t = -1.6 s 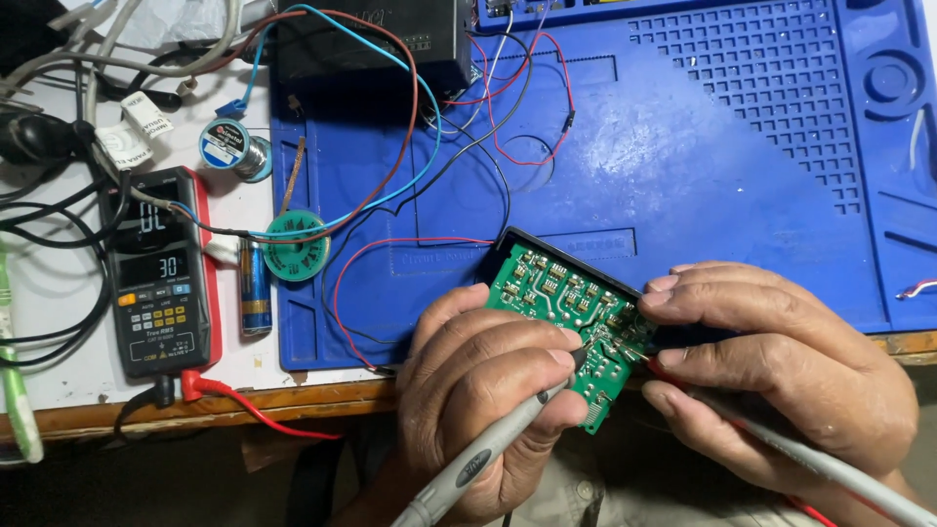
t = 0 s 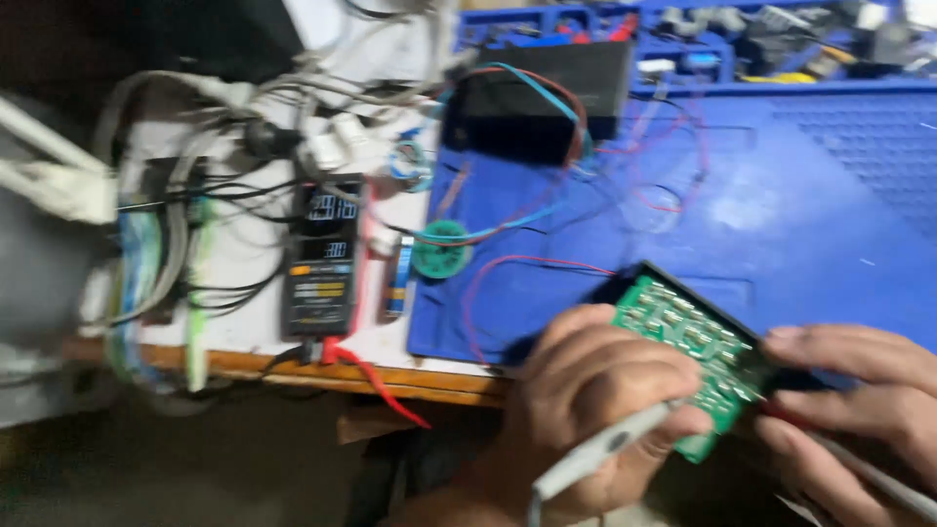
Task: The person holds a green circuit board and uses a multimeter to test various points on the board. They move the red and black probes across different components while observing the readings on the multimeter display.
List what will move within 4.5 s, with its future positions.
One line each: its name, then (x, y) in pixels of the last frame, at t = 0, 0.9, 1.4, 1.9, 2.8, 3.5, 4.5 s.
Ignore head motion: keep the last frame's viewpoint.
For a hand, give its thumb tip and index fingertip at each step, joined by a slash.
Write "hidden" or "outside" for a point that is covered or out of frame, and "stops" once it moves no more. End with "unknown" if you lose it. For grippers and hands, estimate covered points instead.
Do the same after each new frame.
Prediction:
gray multimeter probe with black tip: (608, 444) (625, 444) (632, 447) (636, 448) (635, 452) (630, 453) (610, 466)
gray multimeter probe with red tip: (864, 471) (922, 504) (932, 504) outside (925, 502) (925, 502) (914, 501)
left hand: (702, 420)/(682, 379) (705, 433)/(685, 408) (719, 439)/(696, 403) (718, 443)/(697, 406) (715, 446)/(694, 408) (715, 449)/(691, 410) (690, 469)/(674, 434)
right hand: (764, 428)/(787, 401) (793, 448)/(805, 424) (816, 454)/(826, 428) (824, 447)/(835, 427) (807, 446)/(814, 427) (804, 439)/(811, 428) (798, 437)/(810, 426)

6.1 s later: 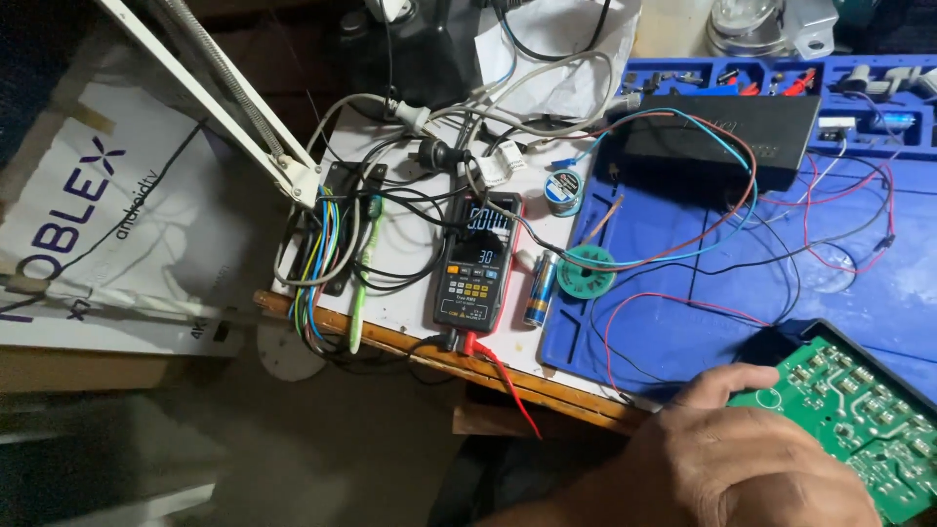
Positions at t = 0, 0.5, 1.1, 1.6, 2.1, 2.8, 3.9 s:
gray multimeter probe with black tip: hidden hidden outside (754, 513) (749, 506) (741, 499) (758, 520)
left hand: (804, 508)/(864, 519) (824, 520)/outside outside/(837, 506) (871, 524)/(842, 496) (859, 524)/(837, 488) (837, 505)/(817, 472) (850, 517)/(826, 479)

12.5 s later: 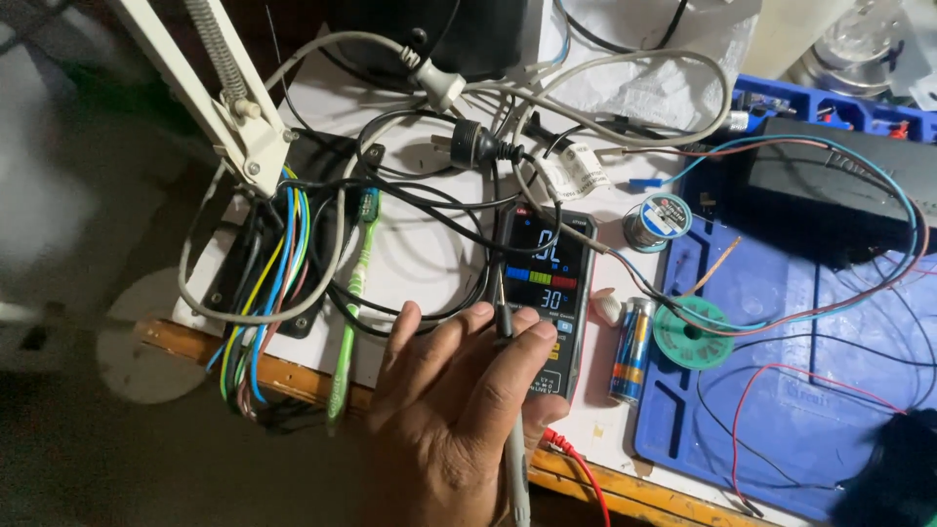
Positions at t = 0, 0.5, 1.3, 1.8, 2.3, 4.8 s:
gray multimeter probe with black tip: (514, 432) (516, 438) outside outside outside outside
left hand: (565, 393)/(542, 330) (566, 393)/(546, 327) outside outside outside outside

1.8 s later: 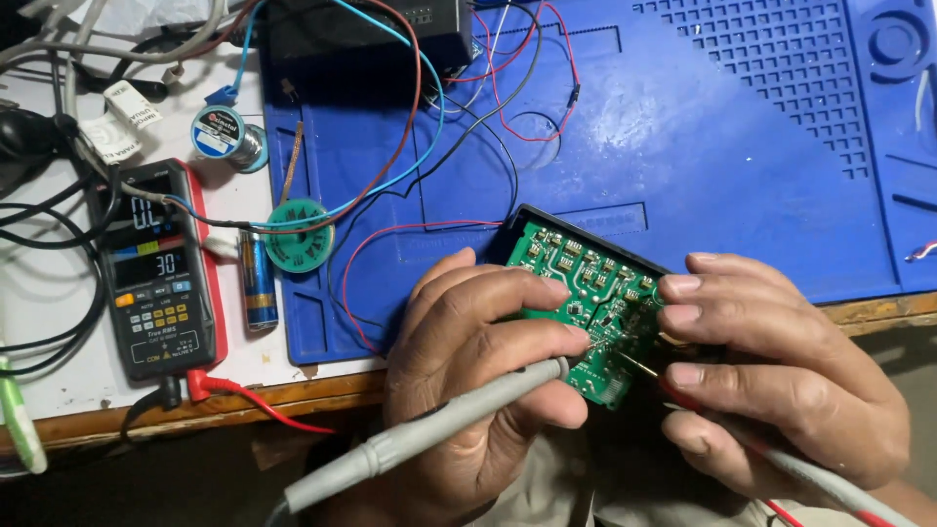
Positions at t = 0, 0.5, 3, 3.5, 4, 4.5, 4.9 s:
green circuit board: (589, 307) (586, 306) (470, 286) (478, 274) (586, 308) stops
gray multimeter probe with black tip: (447, 420) (458, 401) (510, 360) (515, 359) (505, 380) (448, 407) (447, 406)
gray multimeter probe with red tip: (776, 458) (774, 458) hidden hidden hidden (789, 491) (781, 481)
left hand: (563, 416)/(577, 344) (572, 401)/(582, 341) (519, 349)/(527, 302) (522, 348)/(523, 308) (568, 408)/(574, 367) (573, 407)/(582, 360) (577, 409)/(579, 355)
right hand: (683, 432)/(681, 380) (658, 413)/(667, 374) unknown

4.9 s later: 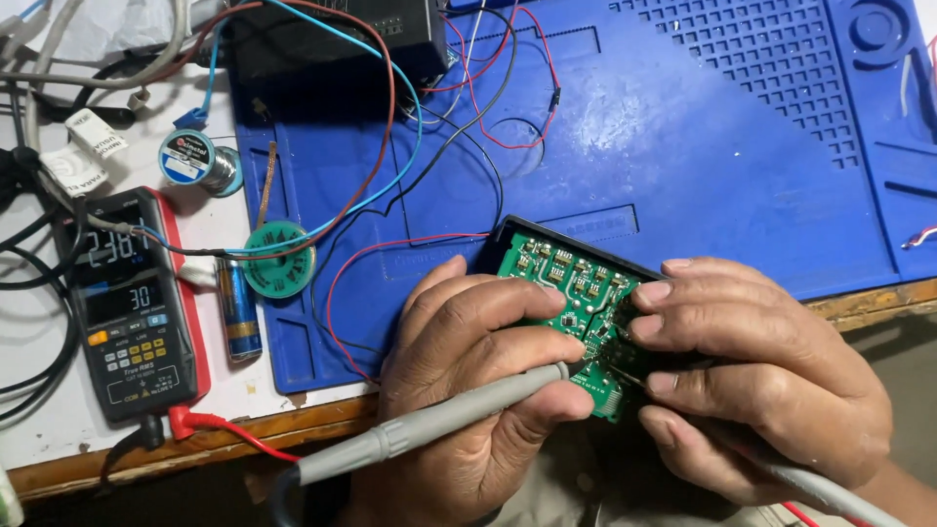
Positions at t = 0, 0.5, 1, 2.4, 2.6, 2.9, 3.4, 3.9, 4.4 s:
green circuit board: (580, 313) (575, 315) (574, 313) (567, 310) (566, 306) (552, 287) (581, 299) (575, 332) (575, 334)
gray multimeter probe with black tip: (447, 414) (447, 423) (449, 426) (493, 439) (550, 393) (568, 390) (524, 408) (443, 481) (450, 464)
gray multimeter probe with red tip: (783, 468) (786, 438) (780, 432) (786, 440) (791, 441) (796, 442) (807, 444) (820, 447) (814, 427)
left hand: (577, 410)/(576, 355) (566, 416)/(573, 353) (565, 410)/(574, 350) (592, 436)/(579, 363) (583, 414)/(592, 363) (564, 407)/(586, 346) (570, 425)/(572, 372) (537, 454)/(553, 360) (514, 397)/(494, 379)
right hand: (651, 416)/(664, 389) (677, 406)/(679, 373) (665, 393)/(672, 363) (668, 391)/(671, 359) unknown

